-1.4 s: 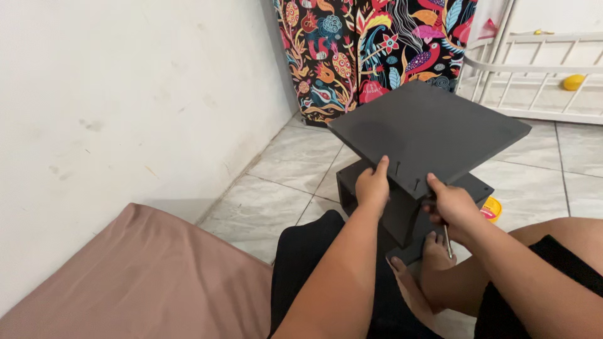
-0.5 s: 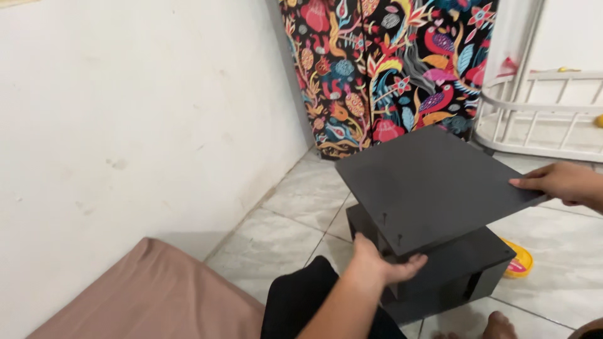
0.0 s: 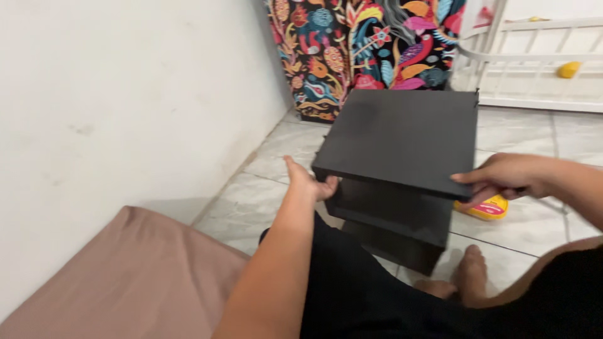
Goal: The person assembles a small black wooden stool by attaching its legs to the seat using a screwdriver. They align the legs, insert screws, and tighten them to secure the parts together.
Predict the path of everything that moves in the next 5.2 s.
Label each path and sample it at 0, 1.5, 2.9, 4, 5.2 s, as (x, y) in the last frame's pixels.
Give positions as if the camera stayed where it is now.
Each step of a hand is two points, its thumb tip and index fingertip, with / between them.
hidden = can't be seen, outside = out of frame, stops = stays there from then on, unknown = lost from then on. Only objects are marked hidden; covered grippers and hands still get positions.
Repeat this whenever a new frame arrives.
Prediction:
black square panel with screws: (403, 139) (371, 120) stops
black wooden stool frame: (391, 221) (419, 178) stops
left hand: (282, 156)/(319, 177) (380, 141)/(383, 118) (446, 131)/(463, 128) (476, 123)/(465, 108) (468, 119)/(464, 113)
right hand: (458, 178)/(471, 199) (497, 33)/(493, 81) (462, 67)/(481, 95) (477, 100)/(500, 95) (477, 100)/(478, 92)

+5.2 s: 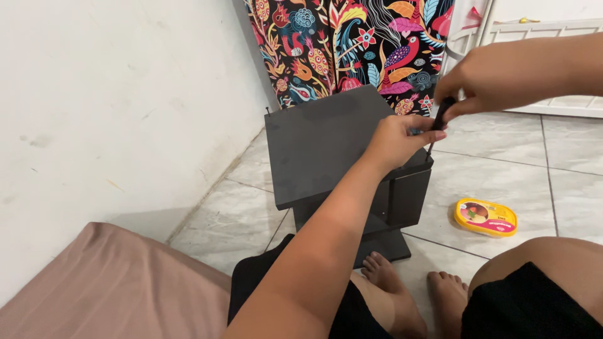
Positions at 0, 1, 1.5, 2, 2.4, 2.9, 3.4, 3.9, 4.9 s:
black-handled screwdriver: (438, 122) (440, 123) (435, 122) (436, 122) (435, 119) (432, 111) (414, 128) (409, 127) (402, 143)
left hand: (444, 136)/(440, 129) (447, 130)/(441, 122) (445, 130)/(441, 122) (446, 132)/(430, 126) (445, 131)/(431, 125) (440, 121)/(433, 108) (421, 135)/(416, 127) (420, 144)/(407, 136) (416, 141)/(410, 136)
right hand: (451, 117)/(453, 108) (449, 120)/(452, 108) (440, 115)/(440, 110) (437, 121)/(431, 116) (441, 114)/(439, 112) (438, 105)/(436, 98) (420, 119)/(418, 113) (411, 132)/(406, 123) (401, 137)/(403, 120)

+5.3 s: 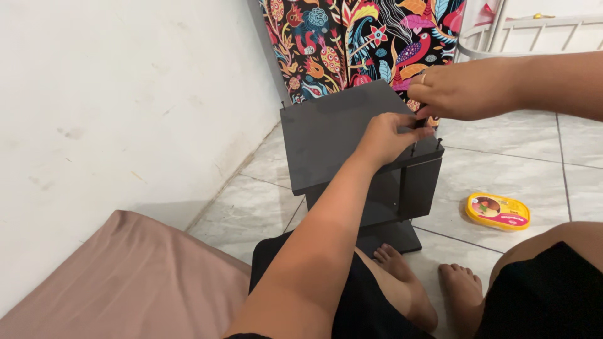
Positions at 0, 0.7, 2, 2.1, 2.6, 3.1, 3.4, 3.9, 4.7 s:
right hand: (423, 119)/(423, 103) (422, 117)/(418, 105) (414, 115)/(420, 106) (419, 119)/(421, 108) (411, 113)/(418, 105) (413, 107)/(429, 105) (412, 116)/(416, 110) (409, 113)/(417, 109) (413, 108)/(418, 100)

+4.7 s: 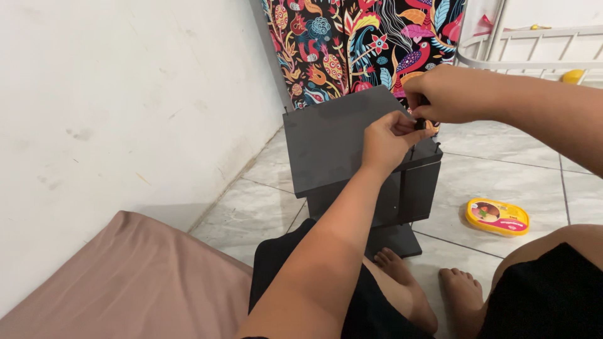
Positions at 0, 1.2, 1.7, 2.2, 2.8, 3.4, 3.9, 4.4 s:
black square panel with screws: (343, 137) (355, 141) (360, 134) (350, 114) (233, 114) (237, 191) (251, 207) (247, 211)
black-handled screwdriver: (418, 125) (459, 169) (462, 161) (455, 149) (482, 140) (476, 154) (479, 158) (476, 161)
left hand: (428, 133)/(416, 129) (299, 170)/(307, 173) (299, 167)/(308, 170) (284, 148)/(293, 150) (186, 177)/(195, 169) (190, 225)/(201, 227) (192, 234)/(203, 229) (200, 241)/(212, 242)
right hand: (415, 116)/(419, 108) (418, 137)/(432, 153) (422, 121)/(429, 137) (423, 103)/(430, 122) (455, 104)/(448, 118) (429, 130)/(427, 136) (434, 152)/(434, 155) (436, 284)/(439, 276)

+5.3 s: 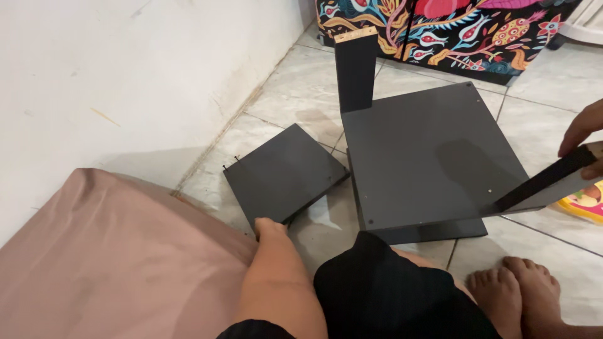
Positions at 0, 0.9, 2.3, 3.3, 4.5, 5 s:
black square panel with screws: (285, 176) (288, 191) stops
black wooden stool frame: (429, 160) (425, 164) (500, 163) (485, 171) (481, 170) (476, 170)
black-handled screwdriver: hidden hidden (559, 208) (490, 233) (458, 224) (451, 227)
left hand: (254, 219)/(265, 225) (360, 166)/(365, 177) (423, 157)/(418, 166) (420, 188)/(413, 186) (397, 176)/(404, 181) (434, 204)/(445, 209)
right hand: (498, 288)/(501, 283) (477, 289)/(486, 285) (540, 175)/(562, 187) (495, 229)/(494, 226) (474, 225)/(461, 224) (472, 247)/(452, 226)

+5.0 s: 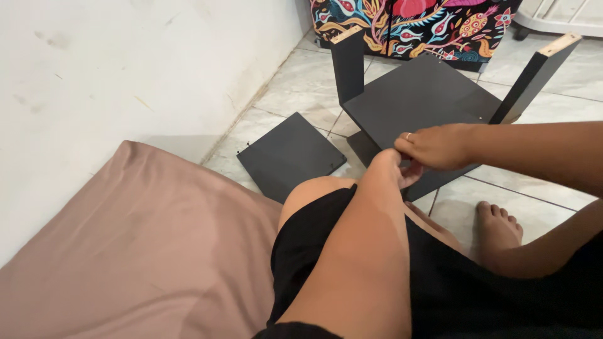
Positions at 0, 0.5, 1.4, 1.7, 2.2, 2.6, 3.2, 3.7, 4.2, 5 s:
left hand: (405, 155)/(413, 158) (403, 157)/(411, 157) (415, 158)/(424, 162) (416, 162)/(422, 164) (418, 158)/(422, 166) (418, 155)/(423, 158) (411, 159)/(414, 161) (385, 152)/(385, 157) (419, 169)/(416, 158) (425, 173)/(424, 161)
right hand: (420, 164)/(408, 154) (428, 165)/(429, 158) (423, 168)/(431, 158) (421, 164)/(422, 167) (419, 172)/(427, 163) (424, 148)/(432, 157) (407, 161)/(441, 160) (414, 171)/(433, 163) (407, 148)/(435, 155) (414, 155)/(435, 160)

